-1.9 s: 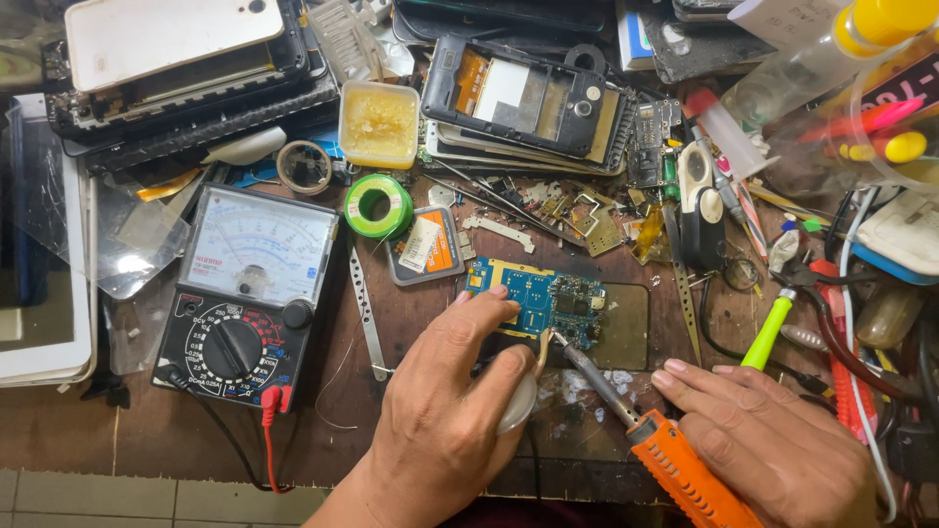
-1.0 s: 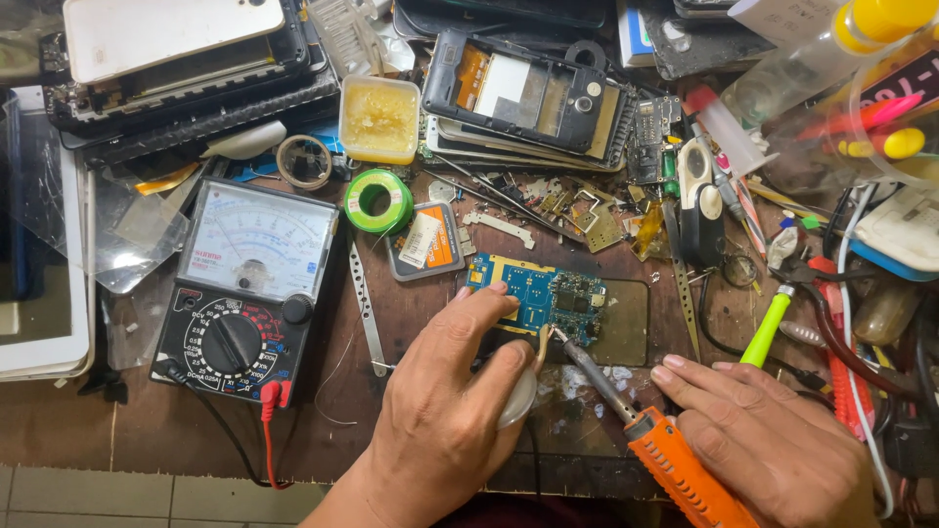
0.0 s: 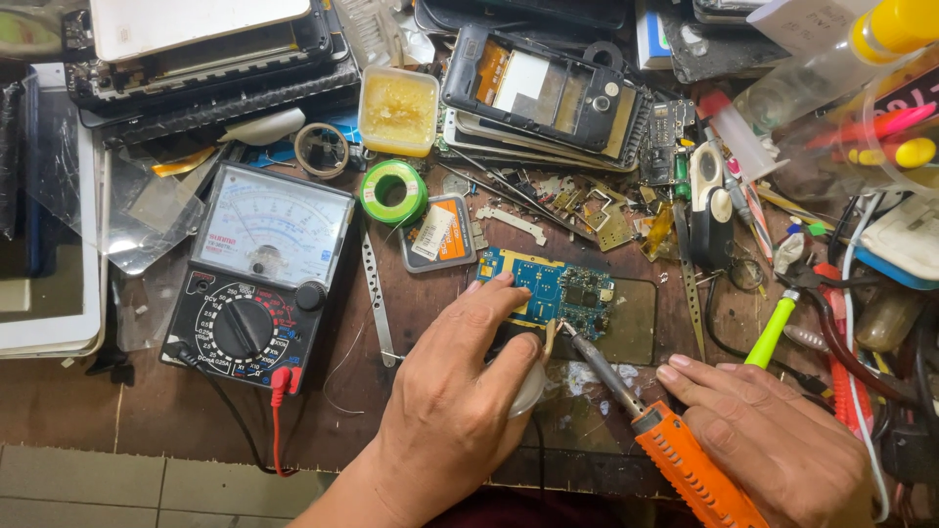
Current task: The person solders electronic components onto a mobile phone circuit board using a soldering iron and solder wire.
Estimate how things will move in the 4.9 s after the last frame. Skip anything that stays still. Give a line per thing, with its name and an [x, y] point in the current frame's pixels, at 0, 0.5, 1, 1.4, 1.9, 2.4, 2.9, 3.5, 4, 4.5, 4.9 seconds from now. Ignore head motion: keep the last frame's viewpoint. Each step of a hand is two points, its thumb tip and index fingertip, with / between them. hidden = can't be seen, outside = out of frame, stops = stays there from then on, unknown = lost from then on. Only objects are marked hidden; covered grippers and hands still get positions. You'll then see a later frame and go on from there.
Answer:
left hand: [529, 351]/[528, 346] [528, 350]/[524, 345] [529, 355]/[527, 349] [540, 362]/[528, 354] [537, 355]/[531, 346] [550, 359]/[540, 346] [549, 361]/[537, 350] [544, 364]/[534, 351] [545, 364]/[531, 351] [544, 366]/[532, 353] [563, 377]/[539, 356]
right hand: [702, 449]/[662, 400] [698, 449]/[663, 401] [700, 449]/[662, 398] [703, 448]/[664, 407] [705, 476]/[665, 409] [710, 464]/[672, 418] [708, 468]/[666, 408] [707, 449]/[672, 423] [700, 460]/[663, 408] stops

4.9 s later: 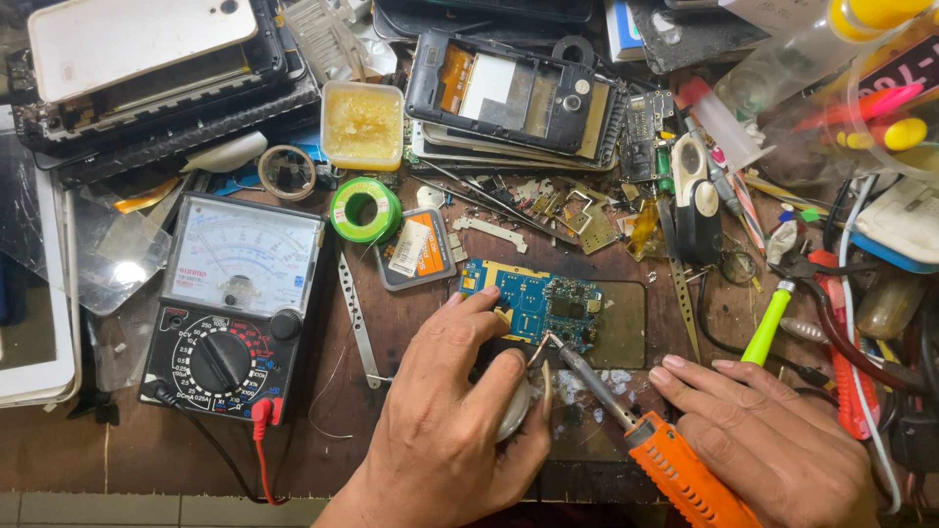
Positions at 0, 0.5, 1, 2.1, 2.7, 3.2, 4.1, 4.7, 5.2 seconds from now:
left hand: [545, 390]/[519, 370] [540, 390]/[525, 373] [534, 387]/[525, 370] [530, 376]/[522, 350] [529, 376]/[522, 350] [539, 375]/[523, 352] [507, 370]/[522, 354] stops
right hand: [692, 464]/[649, 407] [690, 472]/[648, 410] [692, 482]/[654, 424] [696, 455]/[652, 408] [693, 461]/[650, 412] [684, 441]/[658, 422] stops

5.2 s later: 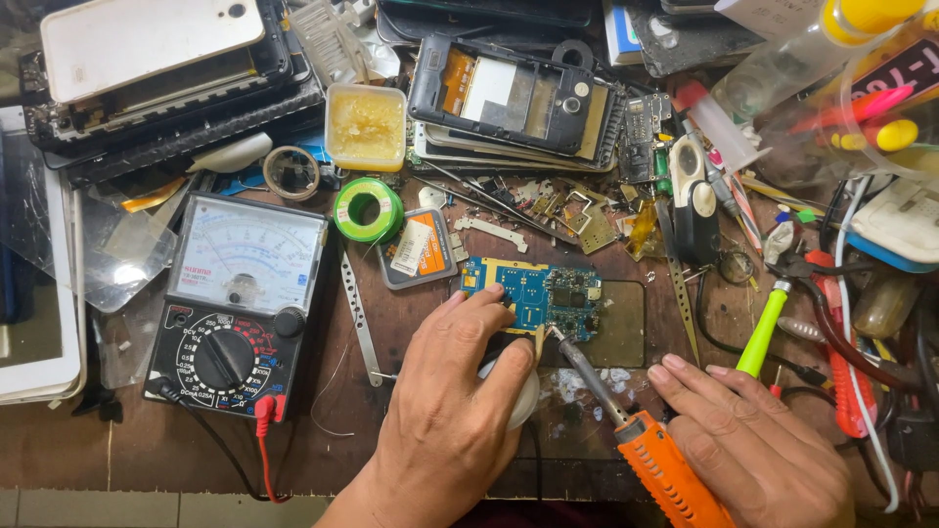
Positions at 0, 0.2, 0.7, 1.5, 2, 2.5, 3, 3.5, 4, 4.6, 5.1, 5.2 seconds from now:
orange-handled soldering iron: [641, 436] [642, 435] [641, 434] [642, 437] [642, 439] [644, 438] [643, 439] [644, 438] [650, 437] [681, 435] [709, 441] [716, 441]
round white spool of solder wick: [521, 399] [522, 399] [521, 393] [520, 393] [521, 393] [520, 391] [518, 391] [519, 391] [513, 393] [510, 392] [501, 397] [496, 403]
left hand: [503, 364]/[522, 347] [507, 367]/[521, 348] [537, 369]/[524, 344] [522, 368]/[520, 336] [512, 364]/[519, 332] [508, 365]/[518, 329] [509, 365]/[517, 329] [508, 367]/[517, 329] [515, 364]/[513, 336] [521, 360]/[514, 339] [535, 377]/[511, 346] [532, 405]/[505, 348]
right hand: [684, 441]/[649, 408] [683, 443]/[648, 405] [683, 444]/[647, 406] [668, 444]/[649, 414] [680, 444]/[653, 418] [682, 446]/[656, 423] [685, 446]/[657, 422] [679, 443]/[655, 421] [693, 447]/[654, 423] [698, 485]/[682, 431] [698, 470]/[715, 436] [700, 454]/[709, 426]

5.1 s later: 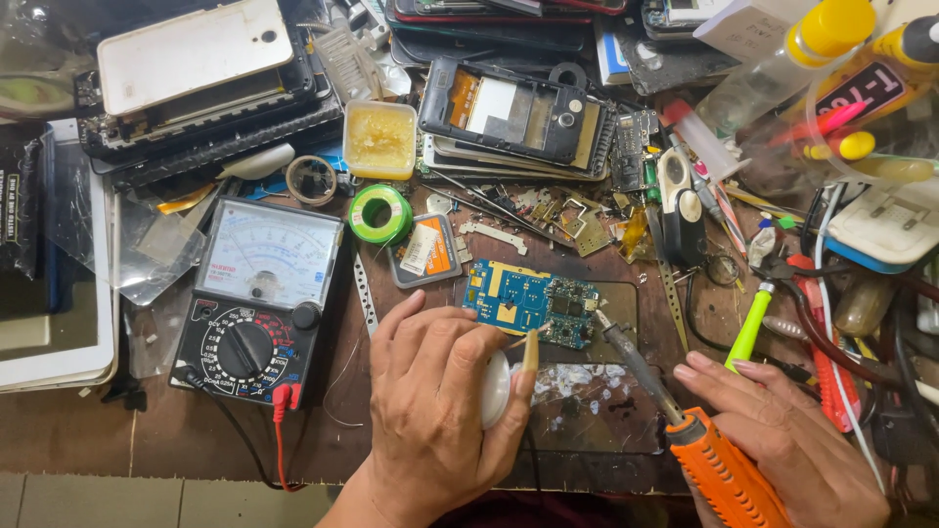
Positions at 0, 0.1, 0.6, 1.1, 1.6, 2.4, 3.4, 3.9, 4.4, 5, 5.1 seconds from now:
orange-handled soldering iron: [693, 434] [699, 433] [691, 439] [674, 432] [645, 430] [641, 433] [633, 432] [631, 432] stops
round white spool of solder wick: [494, 390] [490, 394] [516, 391] [526, 392] [524, 405] [526, 407] [524, 404] stops
left hand: [527, 371]/[504, 342] [523, 395]/[498, 344] [554, 397]/[522, 340] [579, 426]/[534, 349] [589, 454]/[524, 372] [591, 453]/[522, 384] [588, 440]/[525, 365] [580, 433]/[520, 356] stops
right hand: [682, 461]/[699, 430] [684, 446]/[693, 419] [680, 445]/[693, 430] [694, 479]/[686, 439] [680, 492]/[662, 429] [684, 461]/[651, 418] [670, 437]/[653, 417] [666, 434]/[655, 420] [665, 426]/[649, 409] stops

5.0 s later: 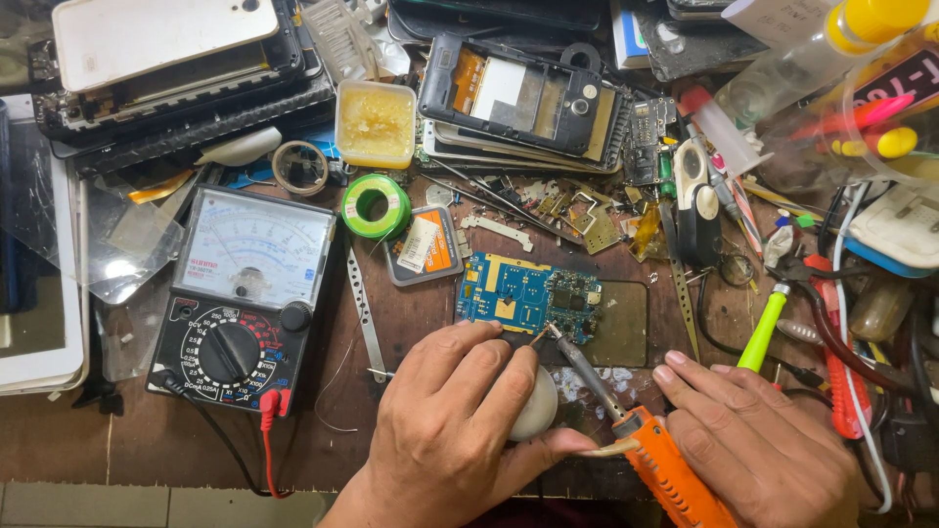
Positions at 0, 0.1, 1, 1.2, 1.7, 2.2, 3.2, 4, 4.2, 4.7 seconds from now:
right hand: [682, 429]/[661, 411] [681, 429]/[660, 411] [690, 461]/[664, 421] [690, 460]/[662, 421] [678, 452]/[654, 418] [687, 458]/[649, 411] [691, 461]/[654, 418] [696, 464]/[654, 412] [698, 478]/[656, 416] [693, 461]/[661, 428]

